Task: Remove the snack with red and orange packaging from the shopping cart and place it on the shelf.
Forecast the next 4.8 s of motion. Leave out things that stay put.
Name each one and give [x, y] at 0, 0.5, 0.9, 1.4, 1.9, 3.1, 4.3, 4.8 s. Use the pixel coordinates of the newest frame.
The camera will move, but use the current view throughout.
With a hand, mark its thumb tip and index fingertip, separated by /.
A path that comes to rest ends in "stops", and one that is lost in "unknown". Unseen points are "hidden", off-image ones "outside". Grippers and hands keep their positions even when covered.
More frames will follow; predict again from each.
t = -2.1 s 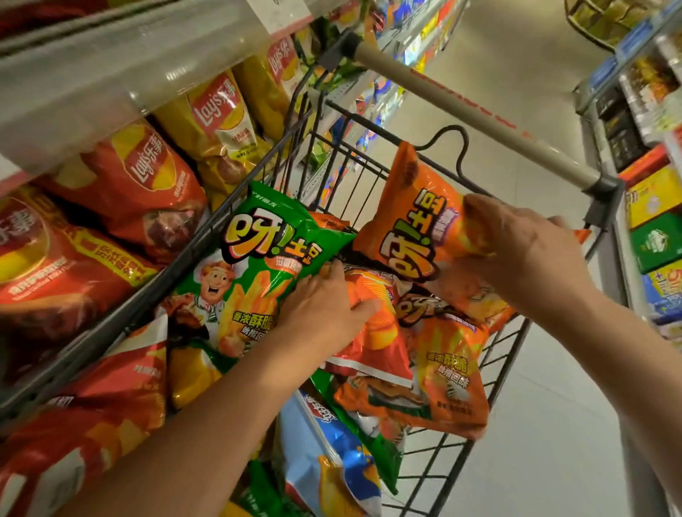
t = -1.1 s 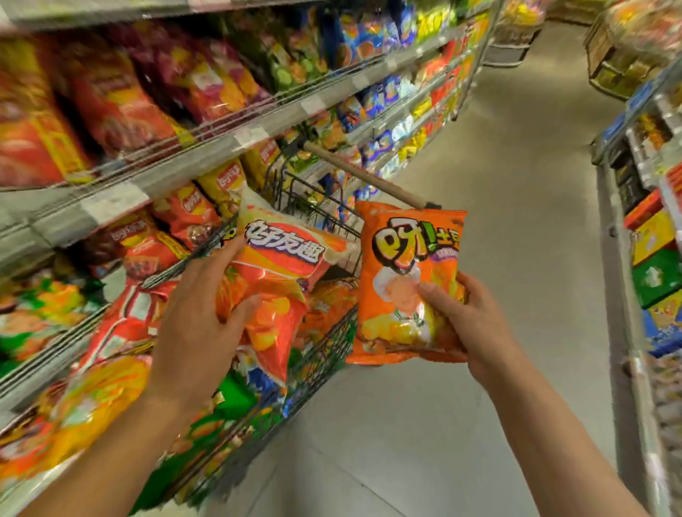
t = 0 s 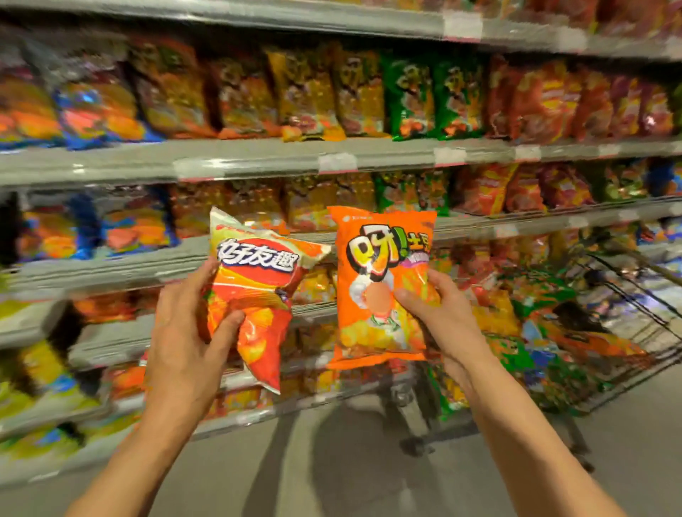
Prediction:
orange potato stick bag: [382, 288] [262, 281] [268, 269] [234, 226] [209, 226] stops
red and cream chip bag: [256, 296] [106, 309] [172, 258] [154, 229] [110, 228] [119, 258] [103, 312] [93, 314]
left hand: [232, 317]/[204, 267] [90, 334]/[44, 284] [158, 275]/[129, 239] [143, 245]/[109, 216] [104, 244]/[65, 215] [115, 276]/[75, 251] [97, 309]/[82, 306] [114, 349]/[96, 333]
right hand: [389, 292]/[408, 270] [267, 289]/[290, 258] [273, 270]/[281, 256] [234, 211]/[246, 209] [210, 217]/[219, 218] [157, 260]/[163, 254] [144, 361]/[158, 333] [125, 352]/[146, 329]

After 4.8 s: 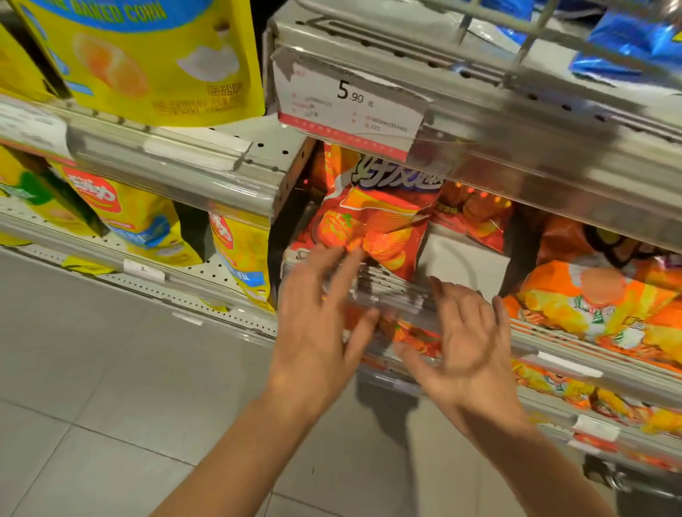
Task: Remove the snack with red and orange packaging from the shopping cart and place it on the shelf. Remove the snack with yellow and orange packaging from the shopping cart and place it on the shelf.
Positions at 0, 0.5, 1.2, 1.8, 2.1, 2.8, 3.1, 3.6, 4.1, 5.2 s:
red and cream chip bag: [373, 213] [365, 199] [367, 234] stops
left hand: [373, 306]/[349, 250] [368, 327]/[367, 266] [402, 353]/[384, 278] unknown
right hand: [396, 329]/[427, 278] [357, 203]/[401, 189] [412, 288]/[457, 238] unknown

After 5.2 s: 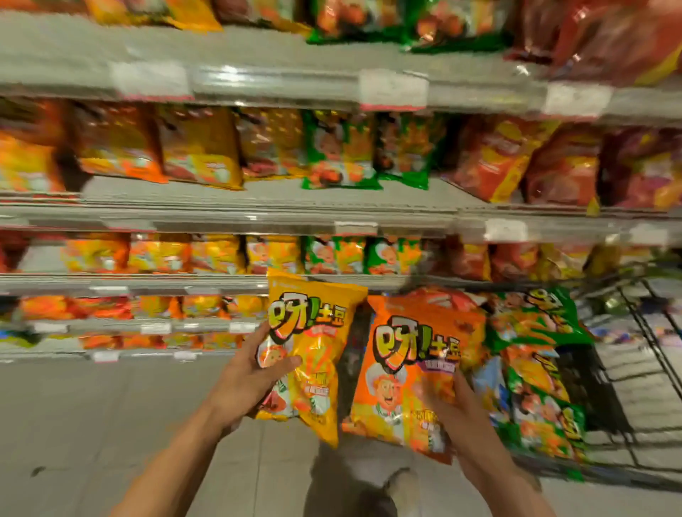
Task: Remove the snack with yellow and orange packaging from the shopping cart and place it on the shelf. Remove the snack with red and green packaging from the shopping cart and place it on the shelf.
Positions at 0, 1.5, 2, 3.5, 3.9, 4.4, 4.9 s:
orange potato stick bag: [410, 373] [131, 165] [102, 162] stops
yellow potato stick bag: [307, 352] outside outside [198, 163] [191, 164] [187, 159] [187, 159]
left hand: [291, 356]/[278, 316] outside outside [180, 154]/[170, 135] [174, 152]/[162, 139] [238, 211]/[231, 173] [361, 297]/[373, 275]
right hand: [411, 382]/[421, 350] [136, 144]/[158, 141] [107, 153]/[135, 156] [213, 188]/[232, 172] [199, 166]/[222, 181] [258, 209]/[284, 192] [421, 362]/[446, 360]

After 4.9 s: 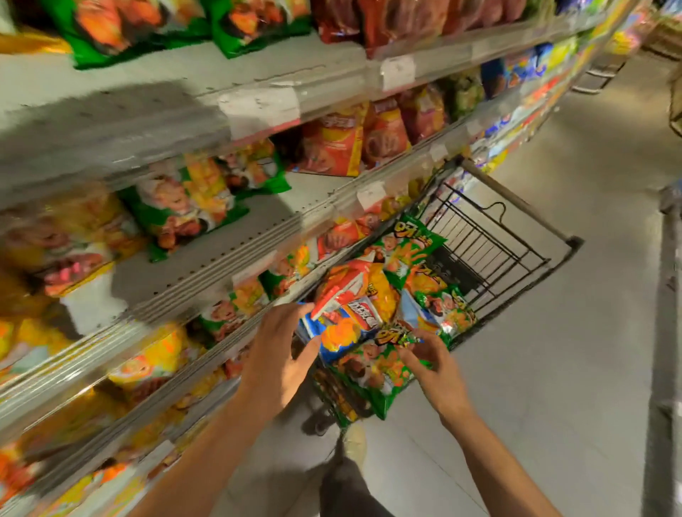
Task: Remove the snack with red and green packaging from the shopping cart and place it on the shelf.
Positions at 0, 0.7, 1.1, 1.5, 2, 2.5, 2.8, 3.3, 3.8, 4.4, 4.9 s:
red and cream chip bag: [343, 284] [347, 292] [370, 294] [381, 293] [375, 300] [303, 387] [220, 410] [211, 337] [208, 333] [195, 405] outside
green potato stick bag: [405, 245] [411, 238] [427, 238] [449, 256] [444, 265] [396, 338] [331, 270] [290, 176] [280, 179] [283, 171] [261, 199]
left hand: [318, 340]/[312, 309] [344, 289]/[333, 292] [383, 292]/[349, 287] [393, 283]/[362, 288] [369, 279]/[351, 291] [290, 391]/[276, 374] [216, 424]/[180, 390] [221, 353]/[157, 340] [217, 344]/[158, 342] [191, 427]/[132, 417] outside
right hand: [399, 351]/[408, 332] [405, 248]/[415, 256] [426, 252]/[433, 250] [449, 277]/[450, 267] [447, 282]/[443, 266] [396, 343]/[392, 299] [347, 276]/[342, 244] [296, 147]/[297, 143] [282, 159]/[280, 137] [298, 164]/[306, 147] [107, 435]/[99, 399]

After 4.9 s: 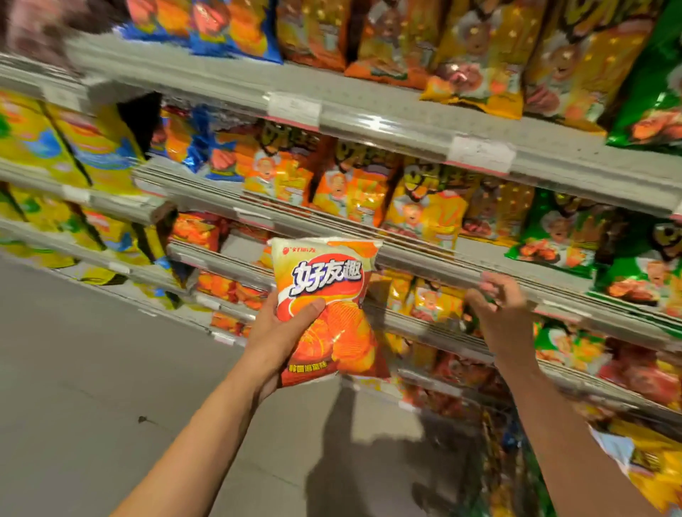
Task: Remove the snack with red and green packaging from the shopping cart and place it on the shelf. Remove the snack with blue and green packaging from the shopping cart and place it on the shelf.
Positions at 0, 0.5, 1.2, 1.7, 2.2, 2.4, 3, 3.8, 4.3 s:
red and cream chip bag: [328, 311] [209, 294] [232, 241] [244, 243] stops
blue chip bag: [574, 439] [574, 439] [574, 439] [574, 439] [574, 439] [574, 439] [574, 439] [579, 445] [556, 435]
green potato stick bag: hidden hidden hidden hidden hidden hidden hidden [588, 513] [576, 496]
left hand: [317, 306]/[303, 287] [206, 292]/[195, 286] [231, 231]/[231, 229] [242, 235]/[243, 229] [243, 278]/[251, 259] [240, 277]/[248, 259] [439, 348]/[451, 328] [609, 454]/[618, 436] [582, 442]/[580, 428]
right hand: [461, 291]/[469, 277] [277, 288]/[278, 268] [253, 270]/[266, 249] [251, 265]/[255, 267] [249, 242]/[256, 246] [244, 245]/[251, 238] [490, 385]/[527, 364] outside [607, 491]/[601, 501]

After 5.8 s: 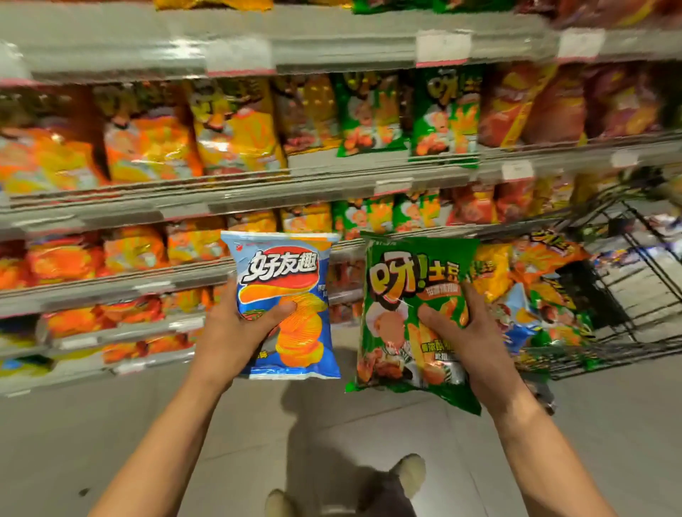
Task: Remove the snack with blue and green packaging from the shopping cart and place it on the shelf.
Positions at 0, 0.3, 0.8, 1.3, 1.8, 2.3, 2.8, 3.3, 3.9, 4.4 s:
blue chip bag: [282, 304] [145, 351] [61, 366] [209, 224] [327, 137] [327, 127] [247, 143] outside outside outside
green potato stick bag: [416, 320] [311, 337] [249, 307] [344, 177] [380, 121] [382, 127] [370, 110] hidden hidden hidden
left hand: [286, 307]/[264, 279] [186, 343]/[161, 317] [109, 359]/[87, 327] [220, 242]/[196, 217] [320, 163]/[297, 143] [322, 160]/[295, 143] [251, 185]/[223, 162] outside outside outside
right hand: [415, 313]/[437, 274] [324, 325]/[345, 279] [259, 294]/[288, 247] [352, 171]/[369, 156] [384, 113]/[389, 95] [389, 128]/[413, 100] [293, 150]/[293, 130] [26, 207]/[17, 182] [11, 198]/[19, 174] outside

